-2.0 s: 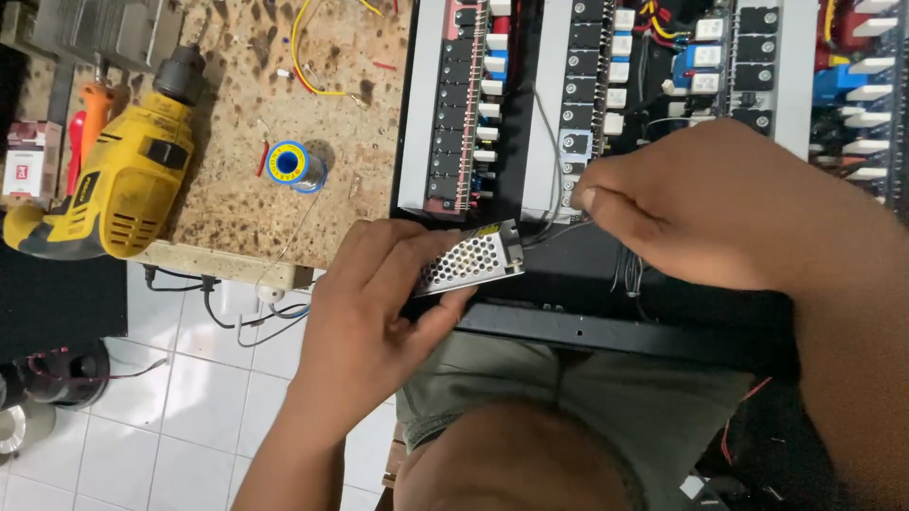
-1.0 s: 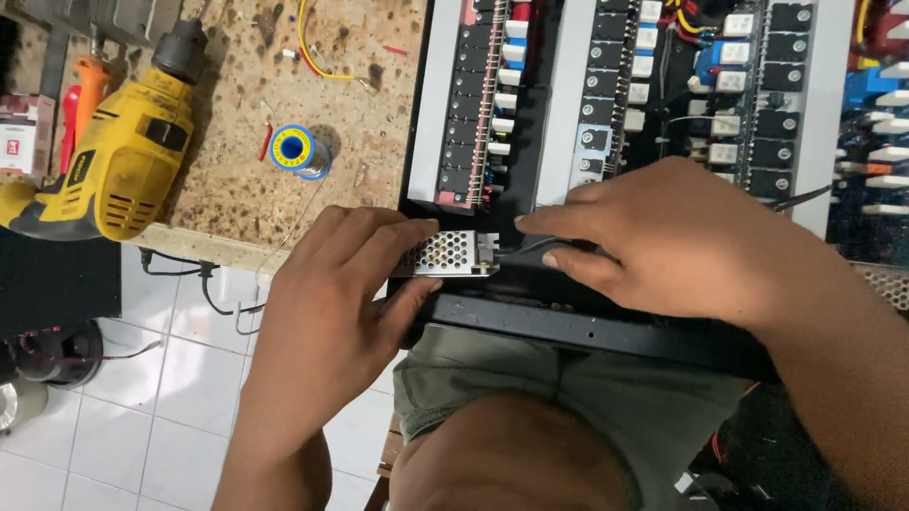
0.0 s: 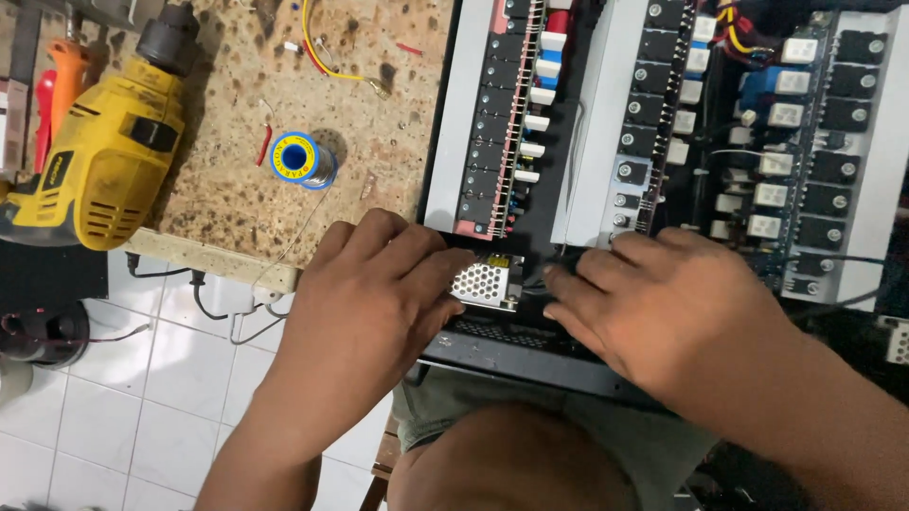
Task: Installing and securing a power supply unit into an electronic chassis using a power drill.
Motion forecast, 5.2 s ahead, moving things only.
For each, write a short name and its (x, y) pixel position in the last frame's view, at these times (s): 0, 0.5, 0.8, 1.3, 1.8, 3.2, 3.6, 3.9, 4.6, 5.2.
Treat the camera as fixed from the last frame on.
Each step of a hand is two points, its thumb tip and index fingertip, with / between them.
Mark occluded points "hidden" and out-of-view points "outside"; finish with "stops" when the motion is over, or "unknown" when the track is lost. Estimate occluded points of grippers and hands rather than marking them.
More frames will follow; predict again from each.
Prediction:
small perforated metal power supply: (476, 281) (475, 272) (465, 263) (475, 270) (475, 265) (476, 273) (473, 261) (469, 258) (459, 257) (459, 260)
long black two-wire lead: (537, 288) hidden hidden hidden hidden hidden hidden hidden hidden (552, 266)
left hand: (459, 303)/(469, 253) (457, 270)/(460, 246) (439, 261)/(441, 240) (413, 342)/(427, 317) (519, 365)/(481, 286) (493, 337)/(490, 279) (487, 332)/(482, 272) (513, 352)/(493, 277) (498, 343)/(492, 284) (495, 343)/(488, 290)
right hand: (558, 317)/(553, 269) (527, 320)/(536, 262) (508, 294)/(544, 263) (496, 280)/(547, 289) (495, 283)/(542, 290) (526, 387)/(533, 302) (505, 392)/(520, 288) (520, 312)/(538, 310) (612, 186)/(568, 163) (678, 310)/(694, 235)

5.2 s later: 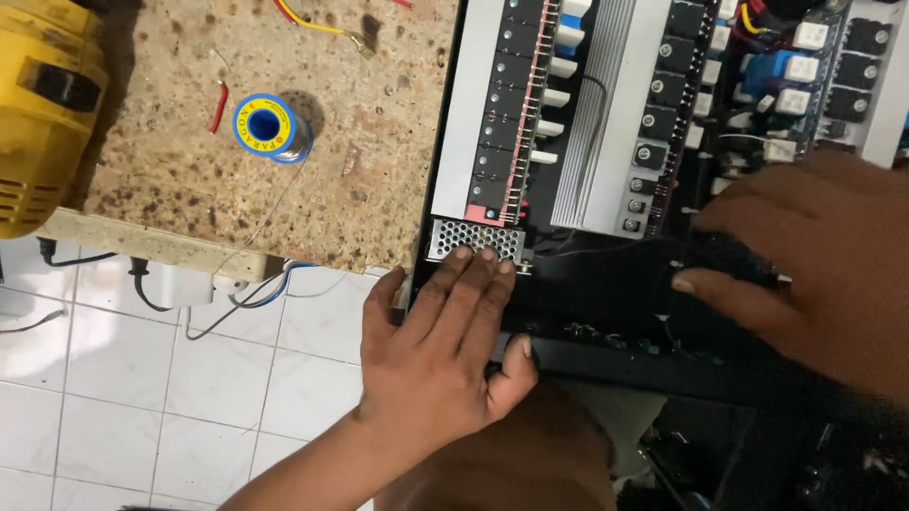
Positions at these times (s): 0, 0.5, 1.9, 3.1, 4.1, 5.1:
long black two-wire lead: (582, 251) (573, 246) (551, 285) (632, 333) (612, 342) (541, 403)
left hand: (522, 334)/(510, 276) (525, 330)/(516, 271) (531, 325)/(518, 266) (528, 331)/(519, 270) (549, 353)/(521, 270) (532, 319)/(530, 282)
right hand: (688, 290)/(704, 214) (631, 265)/(626, 262) (568, 318)/(550, 286) (758, 318)/(735, 318) (729, 410)/(665, 370) (548, 307)/(534, 238)

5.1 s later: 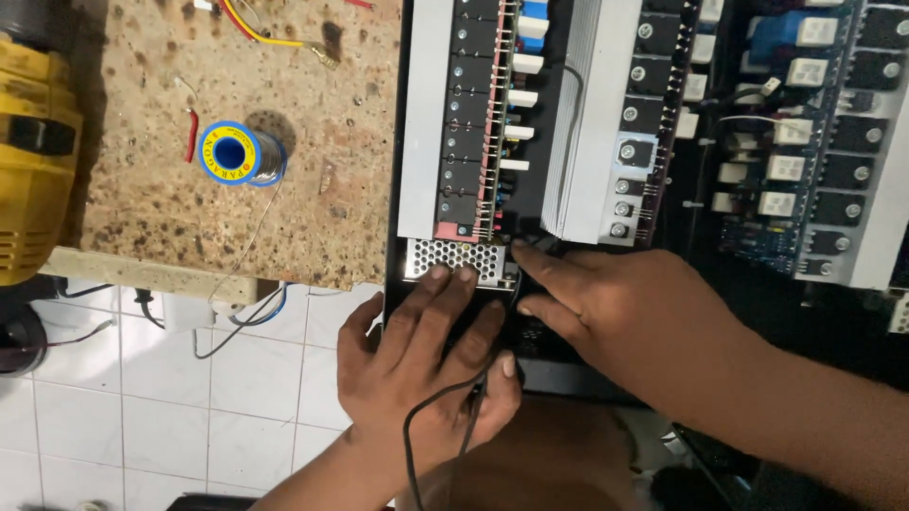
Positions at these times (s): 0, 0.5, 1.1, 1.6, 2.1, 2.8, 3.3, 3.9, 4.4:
small perforated metal power supply: (457, 263) (455, 263) (446, 269) (446, 269) (444, 268) (445, 269) (442, 269) stops
thin black connecting wire: (575, 128) (575, 128) (575, 128) (569, 133) (558, 152) (562, 142) (563, 144) (552, 150) (570, 135)
left hand: (503, 346)/(502, 305) (510, 358)/(488, 300) (505, 360)/(480, 316) (504, 359)/(482, 314) (504, 351)/(479, 315) (500, 356)/(479, 315) (497, 355)/(476, 314) (493, 367)/(467, 324) (497, 366)/(471, 326)
right hand: (533, 321)/(516, 248) (531, 318)/(510, 255) (641, 128)/(605, 65) (585, 196)/(595, 192) (593, 350)/(549, 272) (594, 330)/(531, 304) (587, 321)/(530, 283) (611, 220)/(593, 192) (588, 67)/(608, 73)

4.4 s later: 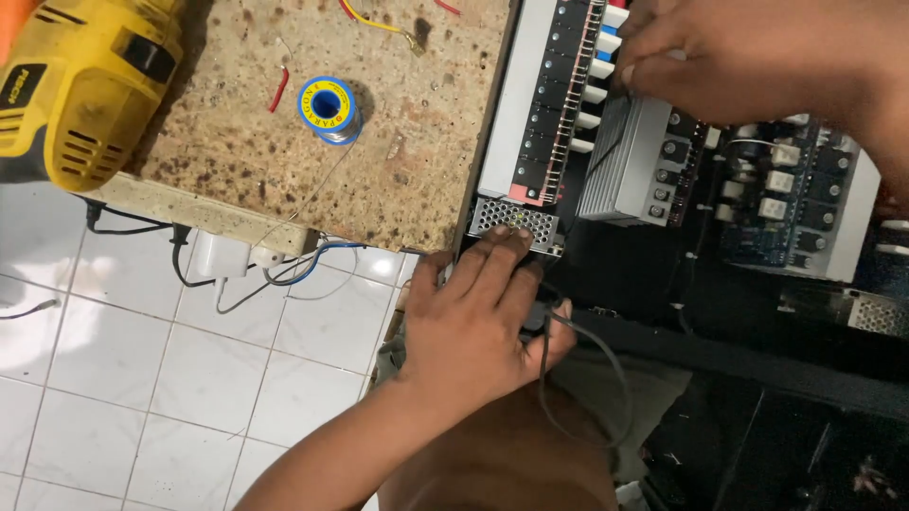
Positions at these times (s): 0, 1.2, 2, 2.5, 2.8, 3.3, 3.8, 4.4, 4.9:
thin black connecting wire: (618, 135) (598, 148) (591, 149) (591, 157) (588, 162) hidden hidden (574, 227) (582, 232)
right hand: (641, 82)/(654, 90) (629, 63)/(677, 95) (617, 69)/(664, 100) (626, 59)/(689, 80) (633, 65)/(688, 87) (583, 176)/(675, 167) (592, 261)/(606, 262) (614, 96)/(631, 105) (633, 302)/(582, 264)

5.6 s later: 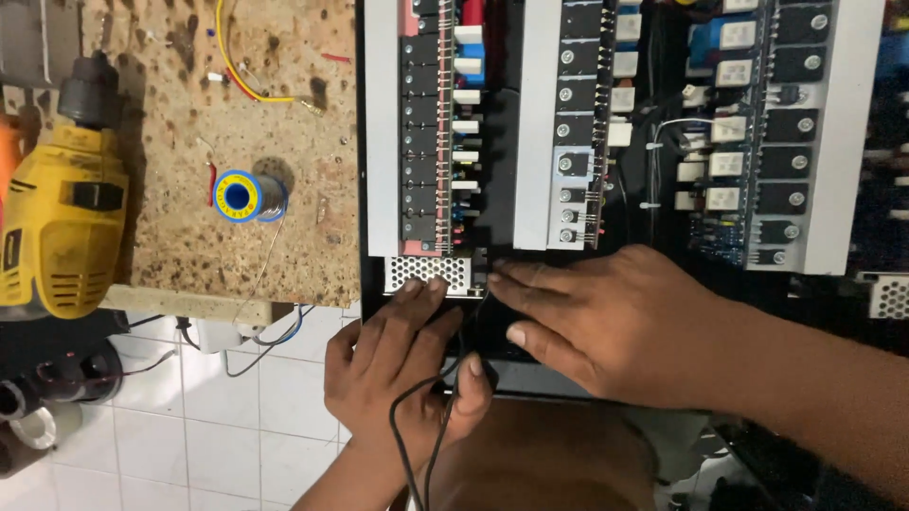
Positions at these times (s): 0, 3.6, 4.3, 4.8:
left hand: (470, 351)/(464, 312) (352, 322)/(315, 248) (284, 316)/(270, 270) (470, 475)/(477, 475)

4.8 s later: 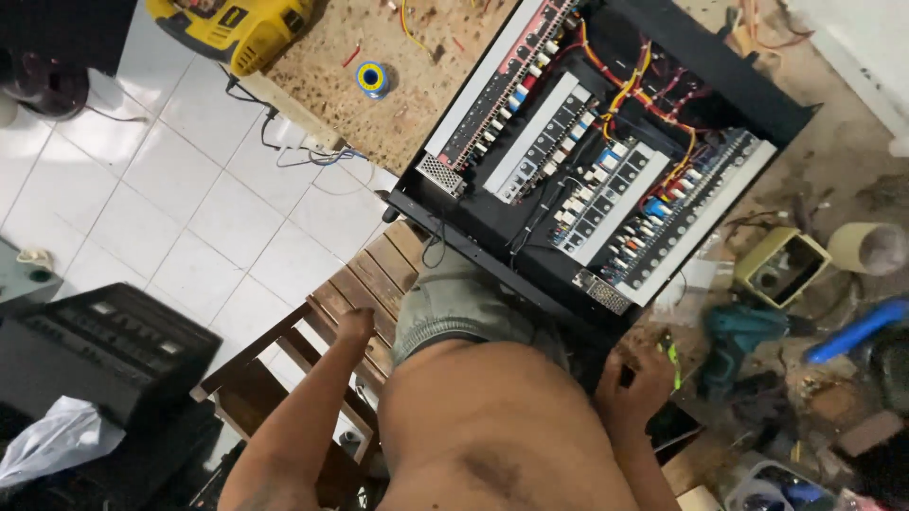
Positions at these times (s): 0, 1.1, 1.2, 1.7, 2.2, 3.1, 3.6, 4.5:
yellow and black screwdriver: hidden hidden hidden hidden (657, 288) (679, 336) (589, 168) (638, 272)
left hand: (373, 302)/(373, 308) (375, 246)/(374, 249) (365, 239)/(365, 242) (362, 250)/(361, 248) (363, 415)/(362, 397) (315, 210)/(318, 215) (292, 239)/(303, 240) (334, 294)/(333, 291)
right hand: (609, 350)/(632, 339) (606, 401)/(595, 398) (634, 400)/(623, 395) (652, 296)/(671, 279) (644, 301)/(668, 284) (670, 327)/(664, 331) (572, 168)/(588, 146) (633, 268)/(635, 251)

